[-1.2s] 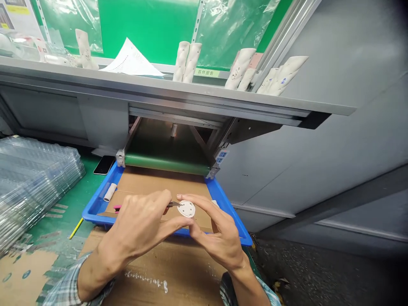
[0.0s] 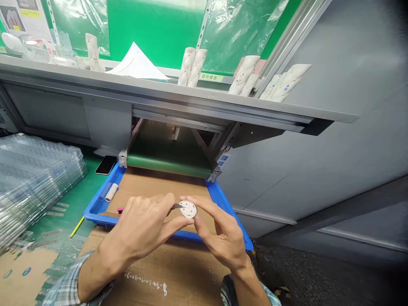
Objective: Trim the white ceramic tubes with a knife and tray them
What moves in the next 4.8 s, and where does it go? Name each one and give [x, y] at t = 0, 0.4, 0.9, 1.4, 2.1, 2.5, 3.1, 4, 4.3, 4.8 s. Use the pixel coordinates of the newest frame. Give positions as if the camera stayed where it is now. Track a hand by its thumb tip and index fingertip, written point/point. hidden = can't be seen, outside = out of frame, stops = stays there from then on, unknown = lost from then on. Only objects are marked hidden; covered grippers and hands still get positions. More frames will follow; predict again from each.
white ceramic tube: [187, 209] [189, 211] [193, 211] [197, 212] [197, 211] [201, 210] [199, 208] [205, 207] [200, 206] [192, 210]
pink utility knife: [174, 206] [176, 209] [180, 209] [183, 213] [181, 207] [191, 210] [187, 210] [186, 248] [171, 203] [177, 204]
left hand: [187, 215]/[165, 217] [191, 218]/[167, 219] [196, 219]/[172, 219] [197, 219]/[176, 222] [191, 214]/[193, 192] [190, 213]/[197, 196] [184, 210]/[196, 196] [200, 239]/[219, 239] [184, 202]/[174, 196] [199, 222]/[169, 213]
right hand: [193, 216]/[186, 201] [191, 215]/[191, 199] [193, 214]/[198, 204] [196, 216]/[202, 207] [195, 215]/[202, 204] [199, 212]/[206, 204] [198, 210]/[204, 203] [219, 203]/[196, 185] [192, 215]/[197, 192] [189, 217]/[188, 196]

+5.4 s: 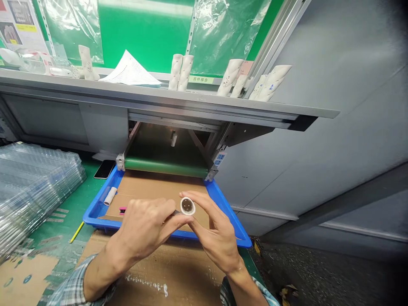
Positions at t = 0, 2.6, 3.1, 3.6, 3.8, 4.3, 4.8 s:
white ceramic tube: [173, 139] hidden [172, 142] [149, 205] [168, 223] [198, 190] [188, 188]
pink utility knife: [175, 212] hidden hidden outside [125, 240] [160, 198] [154, 195]

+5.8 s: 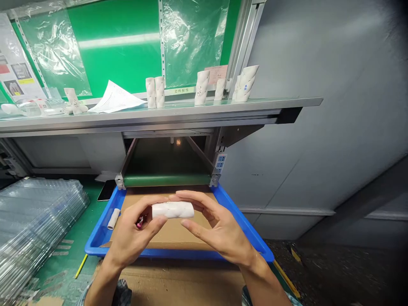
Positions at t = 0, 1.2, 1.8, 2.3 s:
white ceramic tube: [173, 210] [173, 224] [172, 221] [170, 219]
pink utility knife: [140, 221] [161, 222] [162, 226] [159, 220]
left hand: [164, 214]/[166, 200] [175, 231]/[159, 230] [170, 226]/[158, 234] [172, 226]/[156, 232]
right hand: [179, 221]/[177, 195] [175, 228]/[160, 218] [180, 227]/[161, 212] [175, 224]/[166, 208]

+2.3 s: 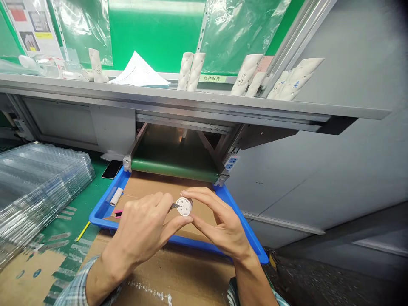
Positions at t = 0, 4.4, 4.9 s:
white ceramic tube: [184, 207] hidden [188, 260]
pink utility knife: [173, 206] hidden [66, 237]

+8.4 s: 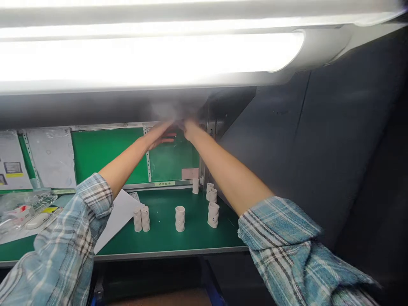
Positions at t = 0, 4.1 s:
printed paper form: [169, 110] [162, 89]
left hand: [172, 115]/[172, 123] [146, 97]/[142, 103]
right hand: [179, 108]/[175, 113] [190, 67]/[190, 74]

